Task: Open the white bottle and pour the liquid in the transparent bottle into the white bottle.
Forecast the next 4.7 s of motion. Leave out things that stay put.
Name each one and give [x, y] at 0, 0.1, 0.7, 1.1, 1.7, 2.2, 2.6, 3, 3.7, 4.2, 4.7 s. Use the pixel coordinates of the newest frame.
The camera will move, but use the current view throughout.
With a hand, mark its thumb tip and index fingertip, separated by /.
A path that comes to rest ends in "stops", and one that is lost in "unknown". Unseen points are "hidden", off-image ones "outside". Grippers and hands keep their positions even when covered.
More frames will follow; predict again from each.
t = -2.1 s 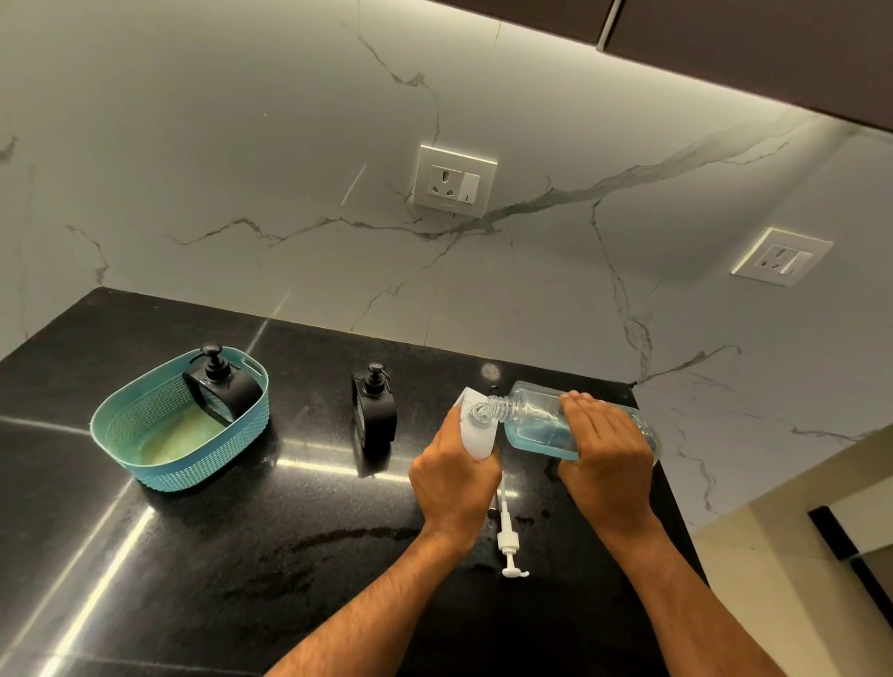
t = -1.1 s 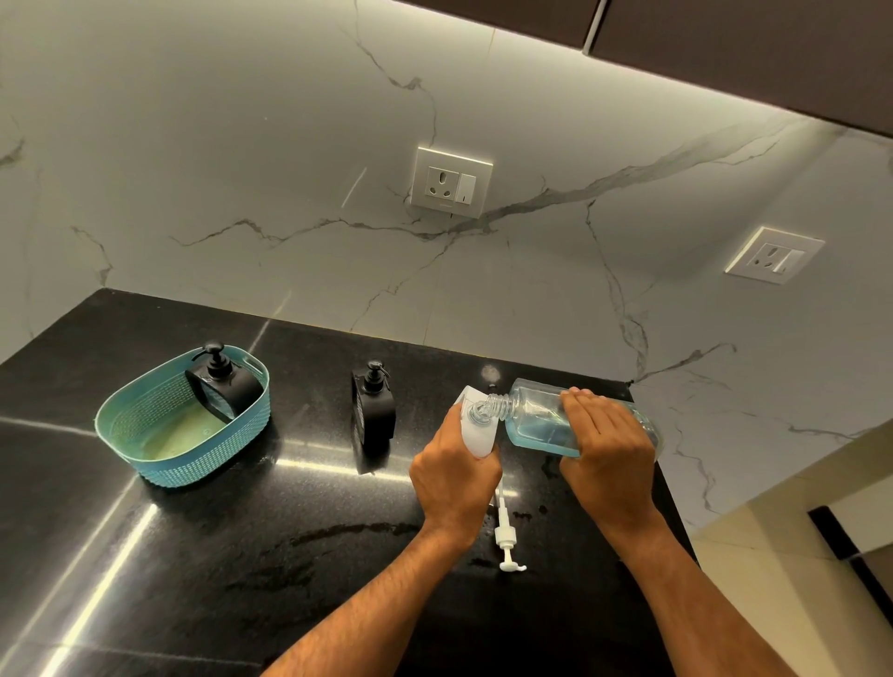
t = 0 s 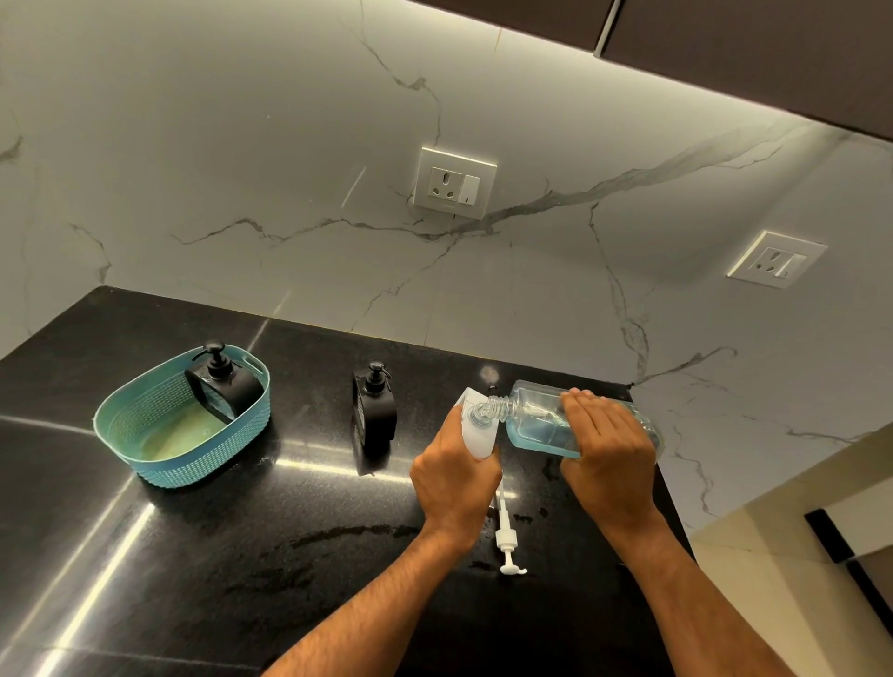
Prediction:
white dispenser bottle: [479, 430] [478, 430] [479, 429] [479, 429] [480, 429] [483, 426] [499, 433] [497, 439] stops
transparent bottle: [575, 423] [574, 423] [575, 422] [574, 422] [572, 425] [554, 424] [589, 430] [593, 424] [582, 426] stops
left hand: [500, 444]/[471, 402] [499, 444]/[471, 402] [499, 445]/[471, 402] [501, 444]/[470, 403] [500, 441]/[472, 403] [499, 437]/[484, 407] [504, 446]/[492, 409] stops
right hand: [556, 451]/[573, 399] [557, 450]/[573, 398] [556, 448]/[572, 396] [558, 448]/[572, 396] [555, 453]/[572, 403] [550, 455]/[568, 412] [565, 453]/[588, 416] [578, 448]/[589, 411] [571, 448]/[579, 412] [573, 450]/[577, 415] [576, 449]/[583, 411]

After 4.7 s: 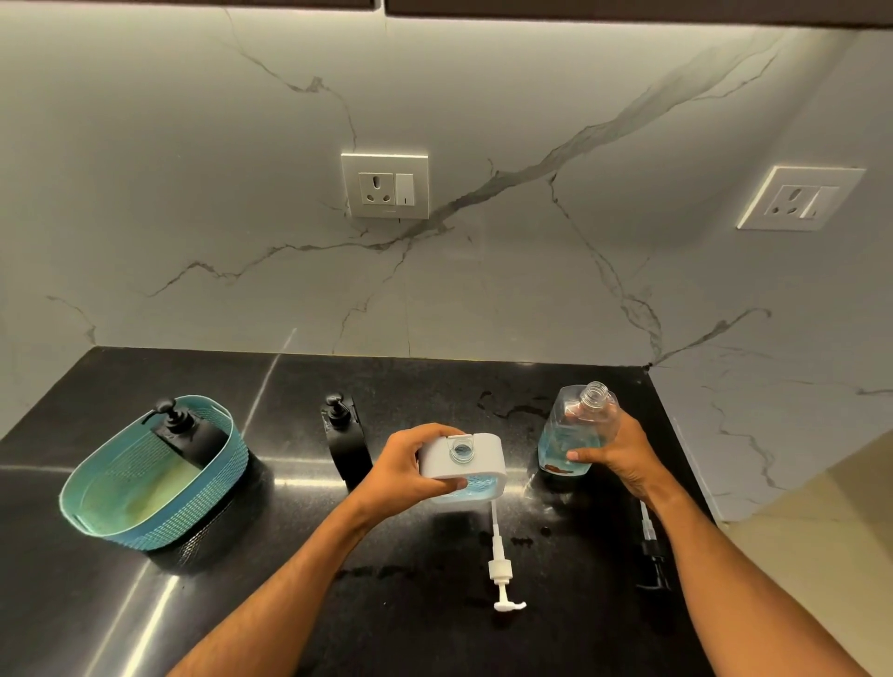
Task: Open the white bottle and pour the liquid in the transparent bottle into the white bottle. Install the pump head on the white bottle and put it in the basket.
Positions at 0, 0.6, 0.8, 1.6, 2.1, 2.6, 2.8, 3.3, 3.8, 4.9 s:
white dispenser bottle: [465, 466] [456, 480] [449, 492] [411, 559] [408, 564] [410, 566] [410, 566] [405, 567] [397, 564] [398, 565]
white pump head: [500, 568] [500, 568] [500, 568] [498, 573] [507, 559] [453, 523] [436, 539] [406, 526] [405, 544] [409, 544]
left hand: [464, 481]/[464, 436] [455, 495]/[456, 448] [449, 509]/[450, 461] [409, 574]/[411, 522] [403, 581]/[407, 528] stops
right hand: [571, 460]/[579, 413] [589, 482]/[615, 430] [588, 513]/[617, 462] [473, 599]/[488, 554] [502, 576]/[503, 556] [443, 538]/[450, 526] [421, 555]/[429, 541] [390, 548]/[400, 528] [384, 568]/[403, 545] [376, 579]/[414, 546]

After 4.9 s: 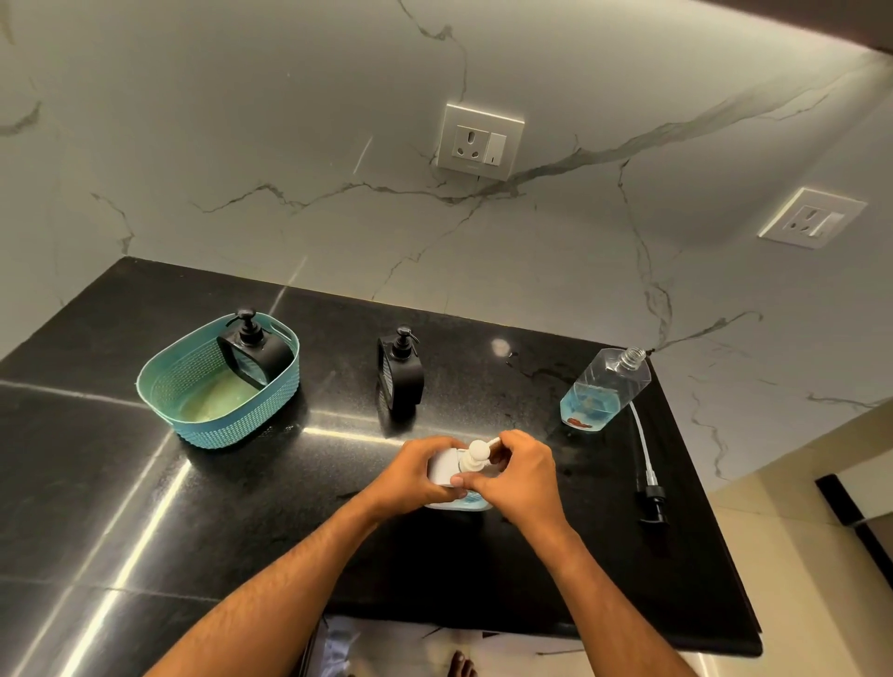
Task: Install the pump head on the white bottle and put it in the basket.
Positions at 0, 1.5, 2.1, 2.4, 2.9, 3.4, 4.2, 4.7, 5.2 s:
white dispenser bottle: [455, 479] [455, 477] [460, 479] [433, 462] [296, 370] [223, 357] [241, 369] [242, 363] [245, 362]
white pump head: [474, 458] [469, 451] [467, 458] [442, 438] [294, 333] [207, 320] [221, 349] [227, 342] [230, 339]
left hand: [466, 490]/[468, 452] [464, 492]/[469, 453] [450, 488]/[450, 443] [420, 463]/[422, 414] [263, 363]/[256, 315] [184, 347]/[155, 334] [244, 392]/[214, 373] [240, 383]/[183, 349] [245, 383]/[193, 345]
right hand: [450, 481]/[482, 458] [460, 452]/[476, 450] [484, 501]/[482, 451] [460, 485]/[459, 442] [299, 387]/[317, 356] [206, 367]/[232, 344] [222, 390]/[248, 380] [237, 382]/[256, 372] [240, 384]/[258, 374]

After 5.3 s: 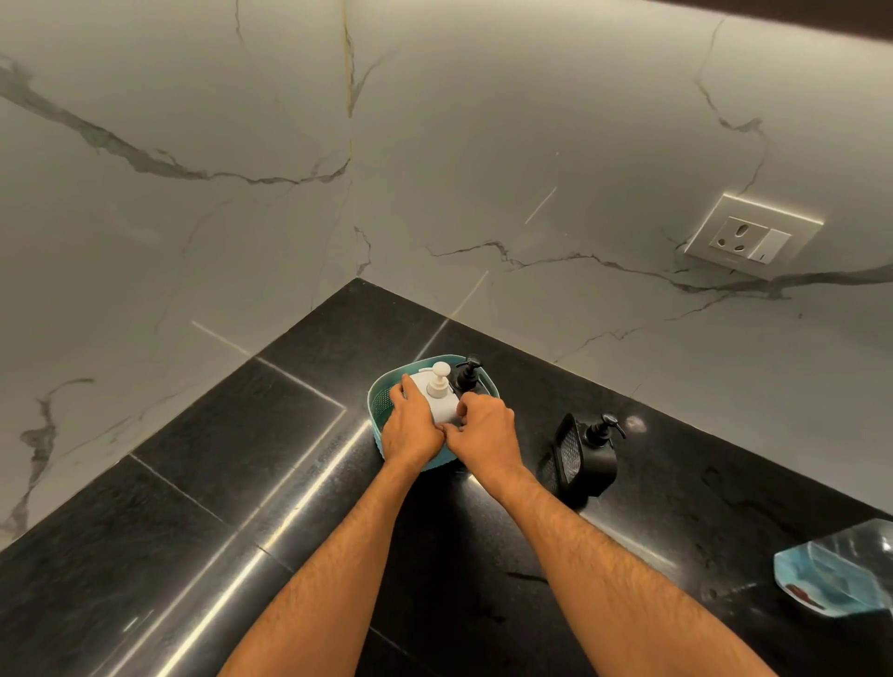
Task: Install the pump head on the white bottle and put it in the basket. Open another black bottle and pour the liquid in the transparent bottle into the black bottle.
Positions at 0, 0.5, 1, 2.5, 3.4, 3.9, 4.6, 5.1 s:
black dispenser bottle: [585, 458] [585, 458] [585, 458] [628, 482] [674, 581] [681, 602] [682, 616] [685, 612]
black pump head: [600, 430] [600, 430] [600, 430] [650, 460] [731, 566] [744, 596] [742, 608] [740, 603]
left hand: [441, 428]/[407, 379] [452, 430]/[414, 391] [500, 445]/[468, 389] [628, 502]/[625, 436] [704, 620]/[679, 566] [719, 643]/[688, 587] [718, 658]/[691, 601] [720, 657]/[691, 595]
right hand: [440, 426]/[457, 423] [444, 426]/[453, 413] [507, 444]/[516, 431] [645, 506]/[656, 470] [702, 570]/[737, 552] [720, 615]/[723, 566] [711, 605]/[734, 593] [711, 605]/[726, 585]

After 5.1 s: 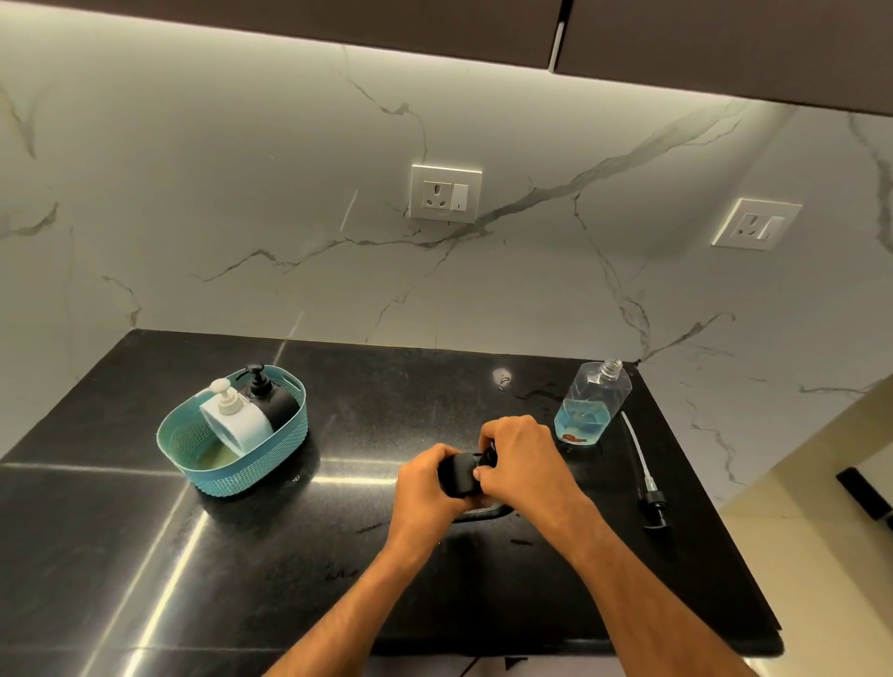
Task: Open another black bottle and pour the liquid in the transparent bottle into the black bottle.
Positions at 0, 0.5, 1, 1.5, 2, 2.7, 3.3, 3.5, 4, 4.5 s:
black dispenser bottle: [469, 483] [471, 474] [465, 467] [463, 464] [461, 464] [430, 460] [429, 463] [429, 466] [430, 466] [442, 443]
black pump head: [488, 455] [502, 420] [517, 408] [515, 408] [523, 398] [479, 410] [491, 486] [488, 491] [487, 492] [494, 504]
left hand: [494, 500]/[468, 468] [480, 491]/[457, 457] [473, 484]/[452, 451] [471, 480]/[449, 447] [469, 482]/[448, 450] [436, 477]/[414, 450] [436, 478]/[415, 449] [436, 482]/[415, 451] [434, 488]/[417, 452] [448, 460]/[428, 433]
right hand: [473, 467]/[480, 448] [492, 437]/[487, 414] [498, 422]/[501, 398] [494, 421]/[498, 397] [492, 407]/[507, 385] [456, 412]/[469, 401] [485, 501]/[494, 494] [486, 507]/[494, 497] [477, 503]/[494, 485] [491, 475]/[513, 462]

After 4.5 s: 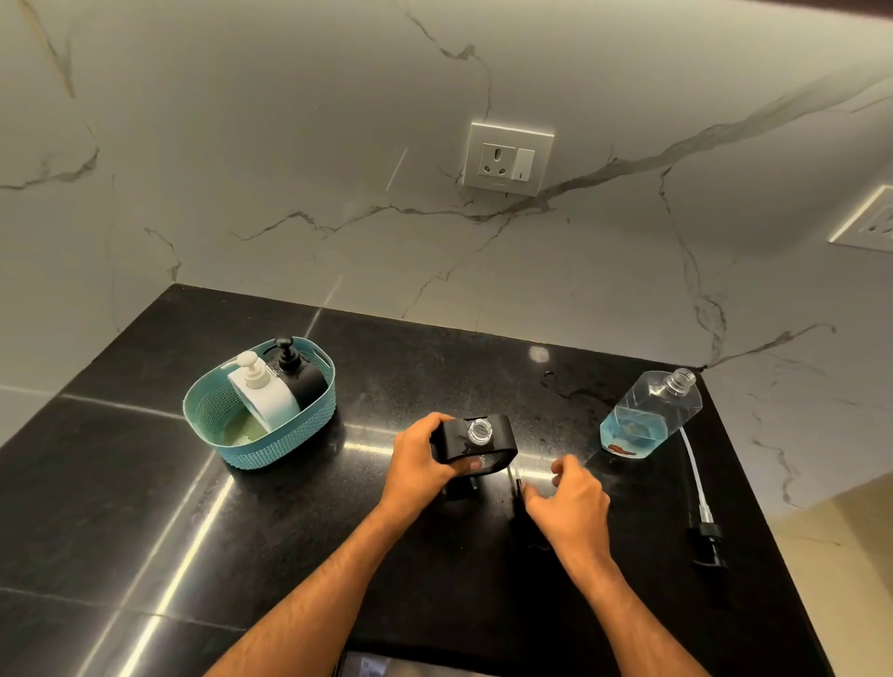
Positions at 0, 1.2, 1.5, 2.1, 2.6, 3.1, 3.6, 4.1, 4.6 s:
transparent bottle: [649, 415] [672, 411] [677, 418] [656, 384] [607, 370] [597, 360] [602, 356] [604, 355] [605, 349]
black dispenser bottle: [474, 445] [577, 404] [574, 404] [537, 397] [511, 383] [500, 374] stops
left hand: [480, 465]/[461, 432] [583, 423]/[563, 398] [589, 420]/[556, 405] [558, 411]/[532, 380] [534, 397]/[495, 359] [521, 392]/[485, 350] [522, 389]/[487, 351] stops
right hand: [525, 484]/[551, 473] [641, 432]/[666, 397] [637, 436]/[659, 407] [610, 406]/[632, 382] [587, 393]/[614, 358] [579, 392]/[595, 346] [584, 389]/[598, 339] [586, 383]/[599, 335] [589, 379]/[599, 329]

